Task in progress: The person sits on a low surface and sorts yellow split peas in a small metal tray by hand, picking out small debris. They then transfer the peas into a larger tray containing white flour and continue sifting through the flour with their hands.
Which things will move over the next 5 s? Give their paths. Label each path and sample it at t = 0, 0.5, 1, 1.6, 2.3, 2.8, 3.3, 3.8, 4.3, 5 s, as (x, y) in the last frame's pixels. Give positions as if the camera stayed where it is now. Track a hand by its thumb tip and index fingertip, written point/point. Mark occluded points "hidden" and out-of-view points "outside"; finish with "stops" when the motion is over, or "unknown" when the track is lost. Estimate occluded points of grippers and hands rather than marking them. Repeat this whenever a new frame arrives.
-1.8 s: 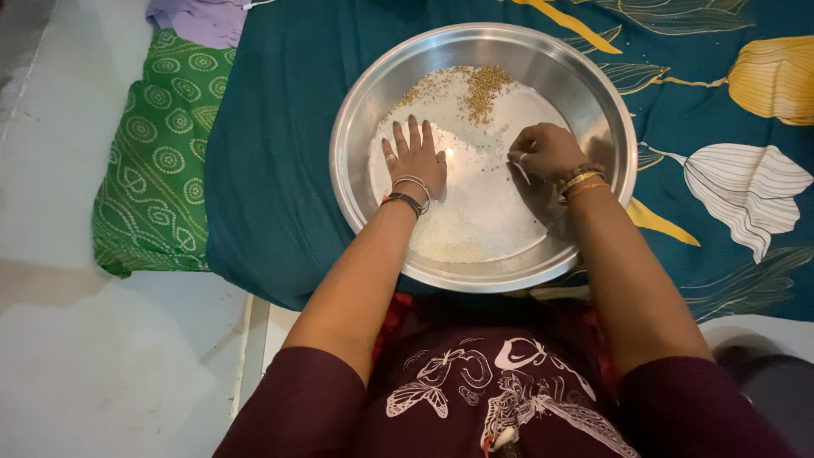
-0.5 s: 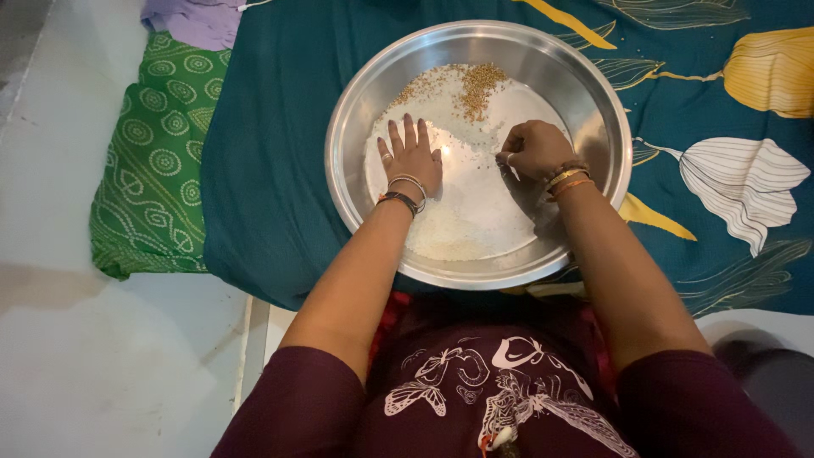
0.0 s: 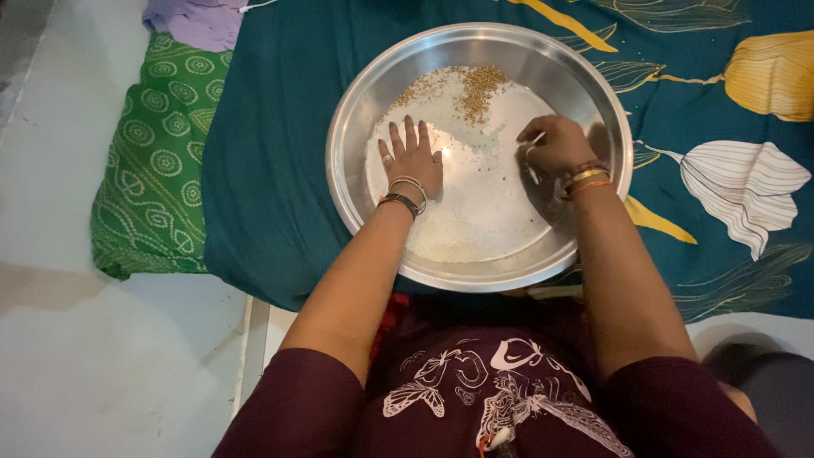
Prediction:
right hand: (524, 155)/(525, 145) (509, 178)/(509, 171) (515, 163)/(515, 160) (529, 154)/(525, 146) (529, 138)/(515, 120) (522, 140)/(519, 132) (509, 142)/(509, 138) (556, 129)/(563, 113) (502, 153)/(484, 138) (510, 158)/(487, 155)

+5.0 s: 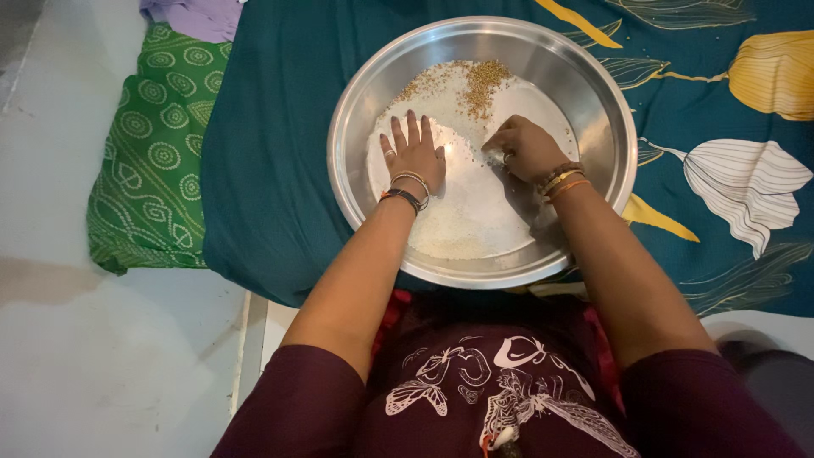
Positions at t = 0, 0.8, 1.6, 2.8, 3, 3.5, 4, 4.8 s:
right hand: (511, 155)/(488, 152) (504, 169)/(506, 163) (520, 147)/(521, 141) (498, 155)/(510, 149) (496, 162)/(507, 153) (500, 157)/(512, 146) (528, 141)/(533, 131) (530, 148)/(533, 137)

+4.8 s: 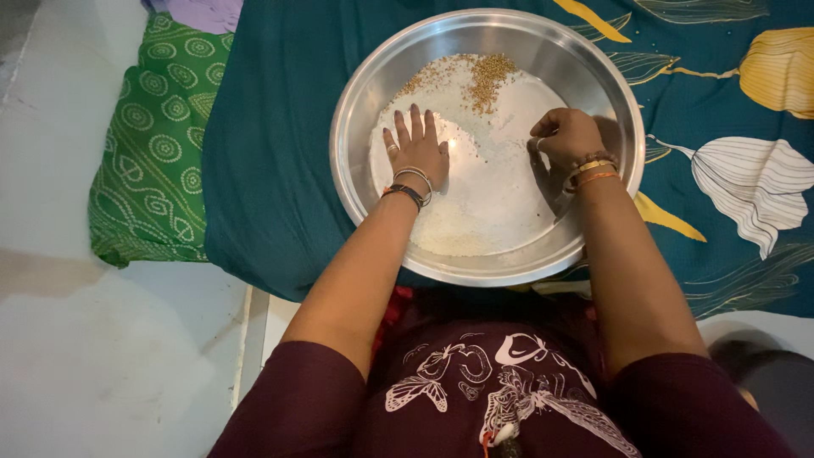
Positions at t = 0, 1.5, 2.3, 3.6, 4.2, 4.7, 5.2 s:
right hand: (535, 145)/(538, 133) (513, 152)/(502, 144) (513, 157)/(518, 149) (522, 152)/(523, 147) (534, 138)/(537, 132) (530, 148)/(534, 137) (560, 133)/(561, 116)

